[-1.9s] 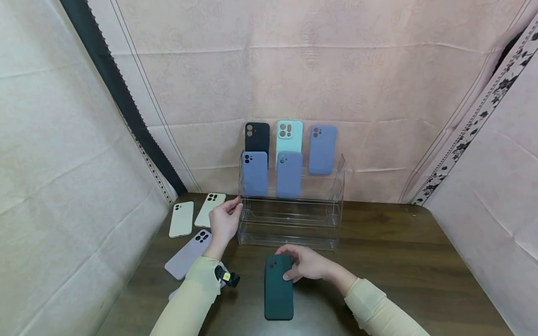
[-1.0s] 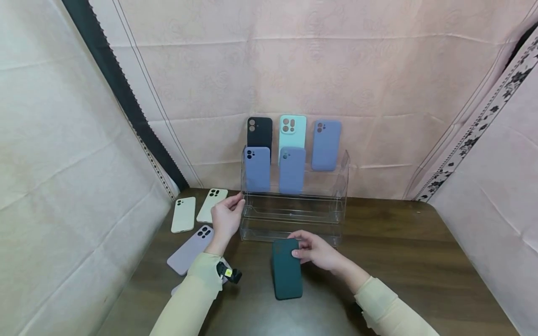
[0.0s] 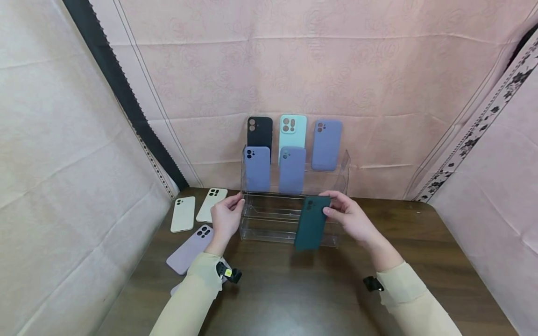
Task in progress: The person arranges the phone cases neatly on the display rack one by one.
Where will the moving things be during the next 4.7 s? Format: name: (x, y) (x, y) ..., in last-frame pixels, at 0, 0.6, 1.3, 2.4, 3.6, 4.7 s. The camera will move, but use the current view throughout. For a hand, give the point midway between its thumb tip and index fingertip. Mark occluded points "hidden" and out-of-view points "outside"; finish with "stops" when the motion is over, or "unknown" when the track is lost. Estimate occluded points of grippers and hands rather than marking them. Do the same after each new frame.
dark green phone case: (312, 223) (327, 182) (330, 163) (327, 172) stops
right hand: (320, 203) (341, 162) (341, 146) (337, 154) (341, 156) (343, 198)

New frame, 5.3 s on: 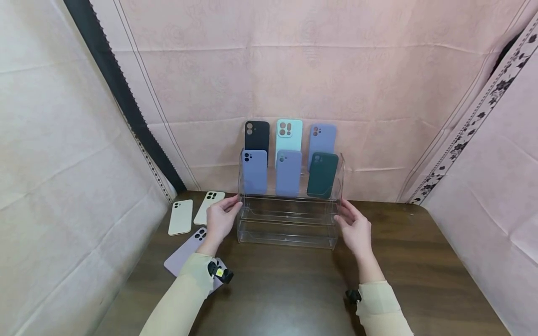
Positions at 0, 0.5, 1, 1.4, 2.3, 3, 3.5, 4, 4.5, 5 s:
lavender phone case: (208, 287) (208, 287) (208, 287) (201, 285) (201, 285) (200, 284) (203, 269) (225, 241) (246, 193) (253, 185)
left hand: (239, 199) (236, 215) (214, 263) (212, 273) (209, 273) (210, 272) (210, 251) (224, 223) (234, 184) (240, 175)

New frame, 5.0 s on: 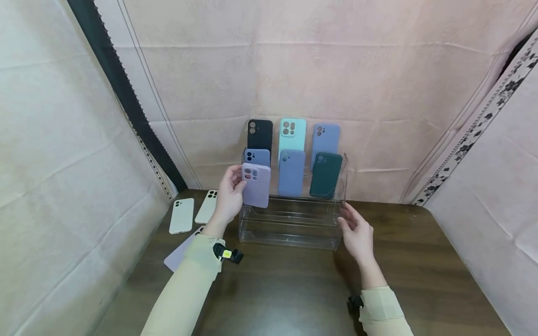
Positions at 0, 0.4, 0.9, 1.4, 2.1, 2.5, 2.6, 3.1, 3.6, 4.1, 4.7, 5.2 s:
left hand: (242, 175) (245, 180) (247, 179) (247, 181) (249, 181) (248, 180) (247, 179) (241, 180) (217, 209) (196, 240) stops

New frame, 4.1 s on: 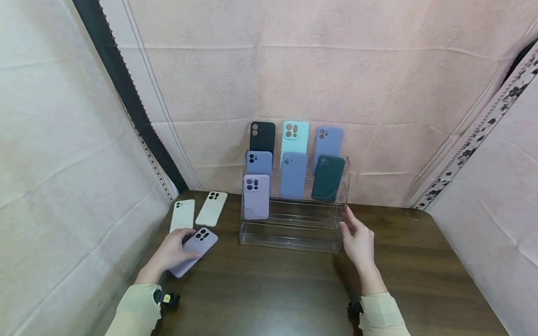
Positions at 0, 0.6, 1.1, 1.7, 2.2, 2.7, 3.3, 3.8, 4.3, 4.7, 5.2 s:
lavender phone case: (193, 252) (193, 254) (196, 253) (198, 250) (195, 249) (195, 240) (199, 228) (211, 221) (238, 213) (269, 208) (288, 200)
left hand: (196, 241) (197, 245) (198, 244) (198, 240) (191, 233) (188, 224) (188, 219) (197, 215) (223, 208) (255, 203) (275, 194)

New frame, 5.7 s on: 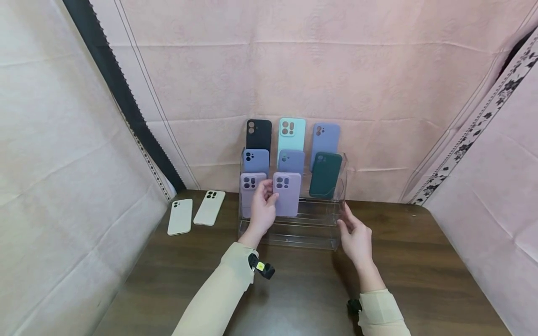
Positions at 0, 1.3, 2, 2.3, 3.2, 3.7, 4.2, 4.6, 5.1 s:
left hand: (275, 188) (277, 196) (270, 202) (246, 210) (180, 212) (180, 217) (175, 224) (169, 226) (164, 224)

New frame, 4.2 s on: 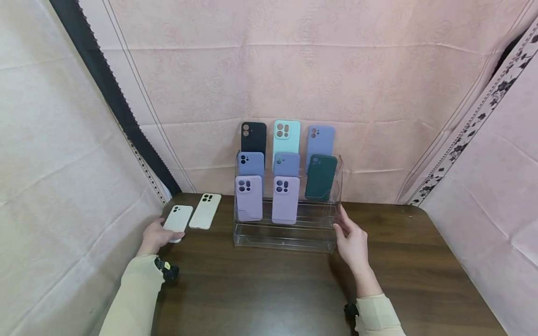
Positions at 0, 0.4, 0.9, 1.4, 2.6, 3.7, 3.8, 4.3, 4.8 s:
white phone case: (177, 223) (174, 224) (173, 228) (171, 217) (240, 208) (313, 199) (314, 200) (320, 205) (322, 206)
left hand: (170, 227) (164, 230) (159, 228) (165, 225) (232, 208) (303, 199) (304, 199) (308, 202) (309, 203)

